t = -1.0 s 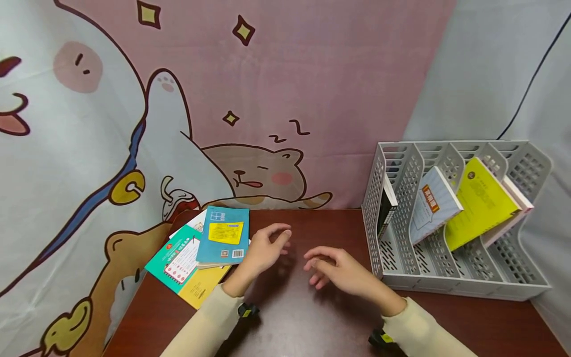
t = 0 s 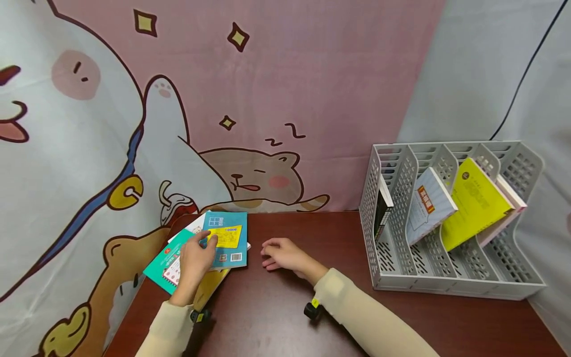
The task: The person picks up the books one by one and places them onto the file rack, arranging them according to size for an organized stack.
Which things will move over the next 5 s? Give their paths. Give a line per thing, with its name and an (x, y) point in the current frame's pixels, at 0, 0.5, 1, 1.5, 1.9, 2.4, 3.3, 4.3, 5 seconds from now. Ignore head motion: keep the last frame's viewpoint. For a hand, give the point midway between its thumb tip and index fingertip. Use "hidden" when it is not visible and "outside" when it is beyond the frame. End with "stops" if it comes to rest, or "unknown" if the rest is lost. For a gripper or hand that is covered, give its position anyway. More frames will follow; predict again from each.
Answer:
blue book with yellow label: (223, 239) (224, 239) (236, 241) (254, 224) (274, 214) (305, 218) (317, 232) (322, 239) (365, 223)
left hand: (214, 235) (210, 240) (220, 240) (236, 225) (265, 214) (305, 228) (316, 241) (318, 248) (322, 260)
right hand: (265, 250) (249, 249) (250, 247) (270, 232) (293, 223) (324, 231) (339, 226) (335, 210) (382, 202)

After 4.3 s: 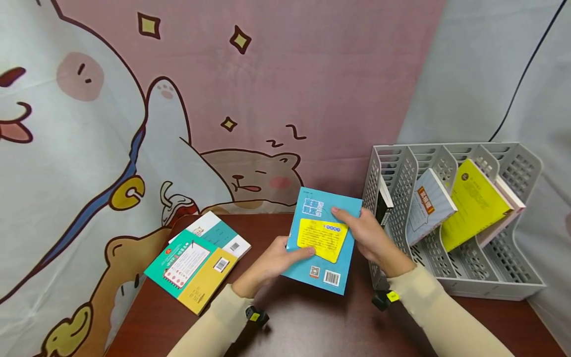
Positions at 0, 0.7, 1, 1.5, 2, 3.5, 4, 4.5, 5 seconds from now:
blue book with yellow label: (322, 239) (365, 223) (386, 228) (422, 230) (450, 235) (460, 192) (447, 184) (423, 194) (420, 202)
left hand: (319, 248) (322, 260) (334, 262) (358, 264) (372, 260) (382, 256) stops
right hand: (336, 211) (382, 202) (403, 208) (445, 211) (473, 218) (490, 173) (472, 164) (433, 181) (422, 189)

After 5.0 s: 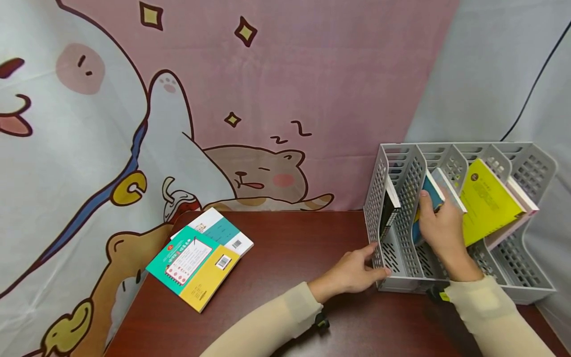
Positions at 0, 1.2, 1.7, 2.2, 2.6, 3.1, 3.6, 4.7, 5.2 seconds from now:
left hand: (387, 258) (388, 258) (374, 259) (328, 253) (284, 256) (240, 248) (193, 251) (172, 245) (177, 245)
right hand: (430, 190) (444, 193) (392, 233) (330, 269) (296, 275) (263, 271) (240, 272) (225, 276) (230, 268)

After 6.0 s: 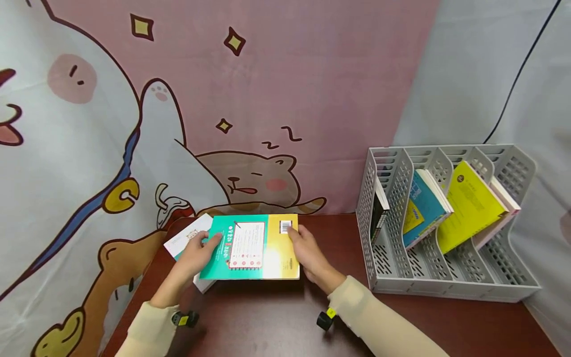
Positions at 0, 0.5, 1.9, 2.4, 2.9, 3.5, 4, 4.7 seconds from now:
green and yellow book: (252, 247) (299, 240) (304, 265) (308, 260) (304, 234) (310, 219) (309, 225) (318, 237)
left hand: (220, 238) (266, 227) (283, 228) (281, 224) (289, 219) (305, 235) (301, 241) (304, 251)
right hand: (289, 230) (336, 220) (331, 246) (327, 246) (329, 232) (334, 225) (334, 220) (339, 201)

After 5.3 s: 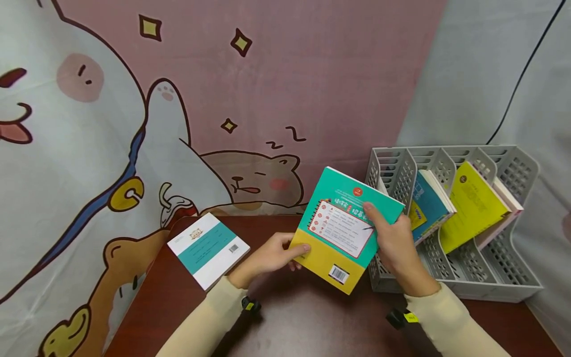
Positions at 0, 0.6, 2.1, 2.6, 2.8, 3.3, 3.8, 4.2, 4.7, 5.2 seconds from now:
green and yellow book: (345, 229) (396, 227) hidden hidden (515, 200) (497, 189) (480, 192) (474, 194) (470, 200) (463, 203)
left hand: (314, 251) (332, 255) (381, 255) stops
right hand: (369, 203) (428, 207) unknown

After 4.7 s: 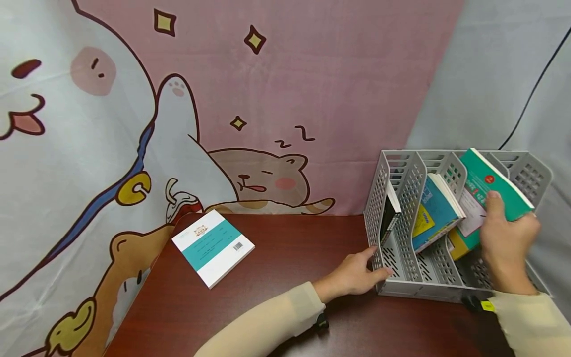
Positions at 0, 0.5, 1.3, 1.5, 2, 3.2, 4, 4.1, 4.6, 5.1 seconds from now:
green and yellow book: (480, 205) (473, 208) (467, 216) (466, 216) (484, 211) stops
left hand: (388, 258) (388, 258) (388, 258) (388, 258) (387, 257) (276, 232) (204, 229) (202, 227) (199, 224) (194, 224)
right hand: (497, 190) (483, 196) (481, 198) (494, 199) (456, 220) (293, 279) (260, 265) (256, 263) (241, 260) (243, 259)

